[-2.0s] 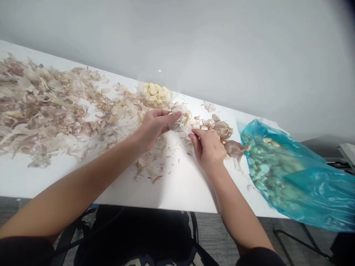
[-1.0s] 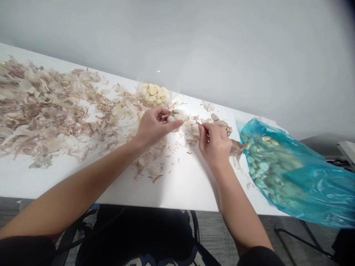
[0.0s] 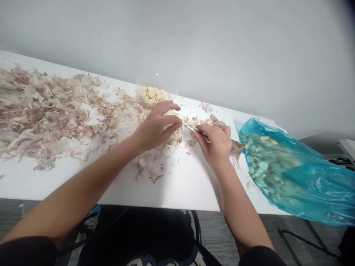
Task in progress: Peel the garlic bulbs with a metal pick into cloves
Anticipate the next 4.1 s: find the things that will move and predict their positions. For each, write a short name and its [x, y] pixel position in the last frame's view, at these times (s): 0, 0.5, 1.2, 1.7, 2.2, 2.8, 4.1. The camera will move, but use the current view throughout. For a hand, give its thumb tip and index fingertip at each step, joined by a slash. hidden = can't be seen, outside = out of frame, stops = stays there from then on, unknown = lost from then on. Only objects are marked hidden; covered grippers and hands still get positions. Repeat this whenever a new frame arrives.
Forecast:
partly peeled garlic bulb: [174, 132] [172, 134] [175, 134] [174, 133] [171, 137] [169, 136] [168, 135]
metal pick: [190, 129] [187, 135] [185, 132] [187, 131] [180, 135] [177, 137] [183, 137]
left hand: [180, 124]/[179, 126] [169, 119]/[167, 124] [176, 132]/[171, 131] [174, 125]/[174, 129] [174, 126]/[177, 129] [174, 126]/[177, 127] [170, 134]/[174, 130]
right hand: [193, 133]/[195, 129] [191, 138]/[190, 137] [189, 134]/[189, 133] [191, 133]/[189, 131] [185, 137]/[182, 137] [183, 137]/[180, 138] [187, 139]/[186, 138]

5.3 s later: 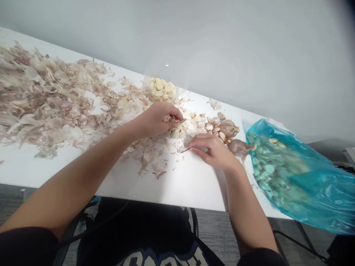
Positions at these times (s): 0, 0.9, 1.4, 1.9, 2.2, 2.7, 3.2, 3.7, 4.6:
metal pick: [185, 150] [188, 131] [188, 132] [191, 135] [189, 132] [188, 148] [190, 136] [191, 135] [192, 132]
left hand: [176, 125]/[182, 122] [177, 125]/[183, 122] [177, 125]/[183, 123] [177, 125]/[182, 122] [178, 125]/[183, 123] [177, 124]/[182, 123] [181, 122]/[181, 124] [177, 115]/[173, 120] [173, 113]/[171, 119]
right hand: [191, 148]/[188, 151] [193, 134]/[190, 133] [193, 134]/[190, 134] [197, 137]/[194, 136] [194, 135]/[190, 134] [193, 145]/[190, 148] [196, 138]/[192, 138] [196, 137]/[192, 135] [196, 135]/[193, 132]

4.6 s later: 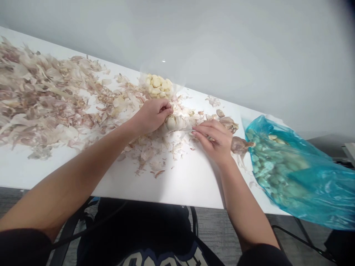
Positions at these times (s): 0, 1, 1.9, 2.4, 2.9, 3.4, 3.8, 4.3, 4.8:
partly peeled garlic bulb: [175, 123] [172, 124] [168, 130] [169, 130] [169, 130] [171, 126] [174, 126] stops
metal pick: [190, 130] [185, 133] [185, 132] [183, 132] [184, 134] [190, 128] [185, 130] [188, 131] [182, 139]
left hand: [171, 111]/[168, 118] [172, 112]/[168, 117] [175, 118]/[172, 122] [175, 119]/[173, 122] [177, 119]/[174, 122] [173, 114]/[170, 119] stops
right hand: [194, 133]/[191, 130] [191, 138]/[189, 136] [190, 134]/[188, 132] [189, 134]/[186, 133] [188, 134]/[186, 134] [195, 131]/[193, 129] [190, 134]/[187, 132] [194, 134]/[191, 131] [189, 139]/[186, 140]

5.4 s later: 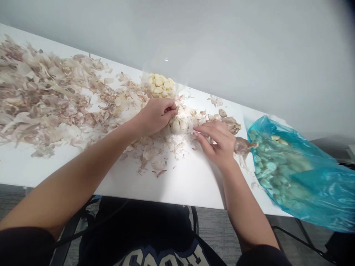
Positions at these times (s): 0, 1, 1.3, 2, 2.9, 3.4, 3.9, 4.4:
partly peeled garlic bulb: [178, 125] [177, 120] [177, 122] [179, 125] [179, 122] [178, 121] [178, 121] [177, 117]
metal pick: [190, 132] [185, 141] [192, 130] [187, 135] [189, 130] [187, 133] [187, 128] [184, 135]
right hand: [196, 135]/[193, 131] [191, 140]/[189, 141] [198, 134]/[195, 130] [194, 137]/[191, 136] [195, 133]/[193, 131] [194, 136]/[192, 133] [194, 133]/[192, 129] [192, 136]/[190, 135]

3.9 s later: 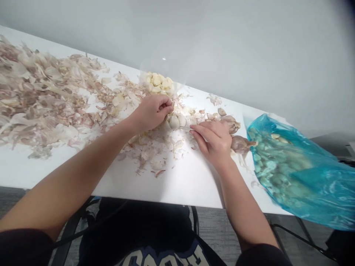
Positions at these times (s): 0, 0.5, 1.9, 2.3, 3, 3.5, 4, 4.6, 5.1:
partly peeled garlic bulb: [176, 120] [176, 117] [175, 128] [175, 128] [177, 128] [177, 129] [177, 129] [177, 129] [178, 125]
metal pick: [186, 128] [183, 134] [187, 128] [187, 129] [183, 132] [184, 131] [185, 132] [183, 133] [182, 142]
left hand: [170, 109]/[167, 114] [169, 107]/[166, 113] [179, 117]/[177, 122] [179, 119]/[177, 123] [180, 119]/[177, 123] [179, 119]/[177, 124] [179, 119]/[176, 124] [179, 119]/[177, 124] [176, 113]/[174, 118]
right hand: [193, 132]/[191, 128] [190, 136]/[188, 135] [194, 131]/[191, 129] [192, 131]/[189, 130] [190, 134]/[187, 133] [190, 134]/[186, 132] [191, 134]/[188, 132] [191, 135]/[187, 134] [189, 141]/[186, 142]

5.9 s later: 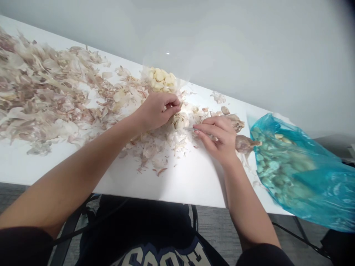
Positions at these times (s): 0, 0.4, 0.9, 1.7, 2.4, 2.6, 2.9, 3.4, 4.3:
metal pick: [189, 129] [187, 130] [187, 136] [194, 127] [181, 135] [181, 135] [181, 135] [183, 132] [185, 129]
left hand: [178, 109]/[176, 114] [178, 109]/[176, 113] [174, 104]/[168, 110] [179, 110]/[177, 114] stops
right hand: [196, 131]/[192, 128] [193, 132]/[188, 131] [194, 135]/[190, 136] [201, 129]/[198, 128] [190, 136]/[186, 135] [189, 137]/[186, 135] [190, 137]/[186, 137] [193, 136]/[190, 133] [190, 132]/[187, 128]

